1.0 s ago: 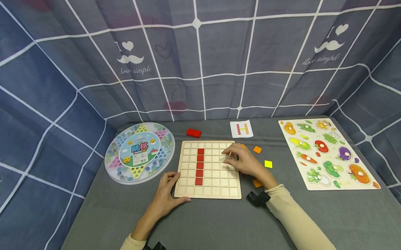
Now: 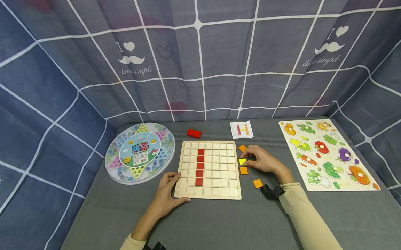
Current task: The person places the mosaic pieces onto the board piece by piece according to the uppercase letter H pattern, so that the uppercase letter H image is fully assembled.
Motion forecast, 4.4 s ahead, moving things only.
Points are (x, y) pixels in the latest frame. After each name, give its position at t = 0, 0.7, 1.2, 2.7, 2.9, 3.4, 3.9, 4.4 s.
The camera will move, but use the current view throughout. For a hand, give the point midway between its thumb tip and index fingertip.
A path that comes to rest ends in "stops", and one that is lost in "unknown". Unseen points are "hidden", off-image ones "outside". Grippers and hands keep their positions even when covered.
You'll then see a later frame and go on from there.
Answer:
yellow square tile: (242, 161) (242, 161) (243, 161) (209, 164) stops
right hand: (241, 163) (241, 164) (241, 163) (207, 167) stops

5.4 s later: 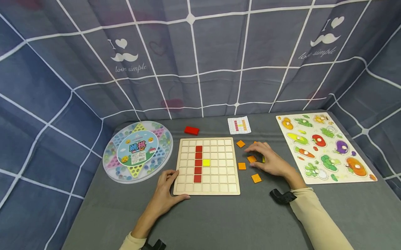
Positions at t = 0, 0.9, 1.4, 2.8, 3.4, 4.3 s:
yellow square tile: (264, 160) (262, 160) hidden (218, 160) (214, 162) (214, 163)
right hand: (247, 160) (259, 161) unknown

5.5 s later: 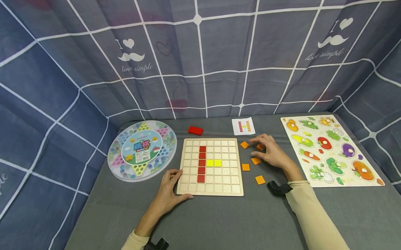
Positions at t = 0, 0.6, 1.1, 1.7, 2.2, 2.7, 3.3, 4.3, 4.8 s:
orange square tile: (260, 147) (261, 147) (260, 148) (260, 147) (258, 147) (230, 149) (225, 150) stops
right hand: (249, 149) (260, 148) (259, 148) (260, 148) (257, 148) (230, 150) (223, 150) (223, 151) (232, 149)

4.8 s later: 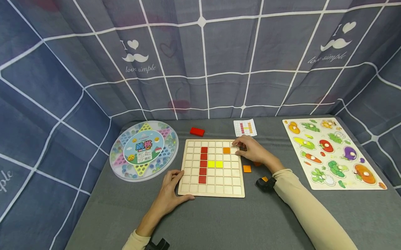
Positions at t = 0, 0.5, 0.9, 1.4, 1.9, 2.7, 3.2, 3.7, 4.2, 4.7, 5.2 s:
orange square tile: hidden (246, 146) (246, 146) (246, 146) (246, 146) (230, 153) (227, 156) stops
right hand: (233, 150) (243, 148) (244, 148) (244, 147) (244, 147) (228, 157) (224, 159) unknown

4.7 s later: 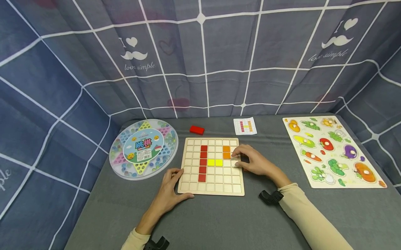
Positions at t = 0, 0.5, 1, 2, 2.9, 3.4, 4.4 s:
orange square tile: (247, 167) (247, 167) (247, 166) (247, 165) (247, 164) (237, 161) (227, 162)
right hand: (233, 162) (243, 168) (245, 169) (245, 168) (245, 167) (235, 165) (225, 165)

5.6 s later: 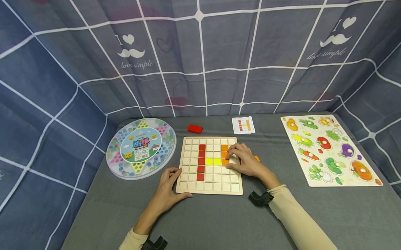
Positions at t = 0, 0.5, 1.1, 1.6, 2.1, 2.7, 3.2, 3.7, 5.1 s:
orange square tile: (257, 158) (257, 158) (255, 159) (254, 158) (253, 157) (253, 157) (237, 159) (225, 168) (225, 169)
right hand: (226, 165) (242, 158) (250, 164) (250, 161) (250, 160) (249, 160) (234, 162) (221, 171) (222, 172)

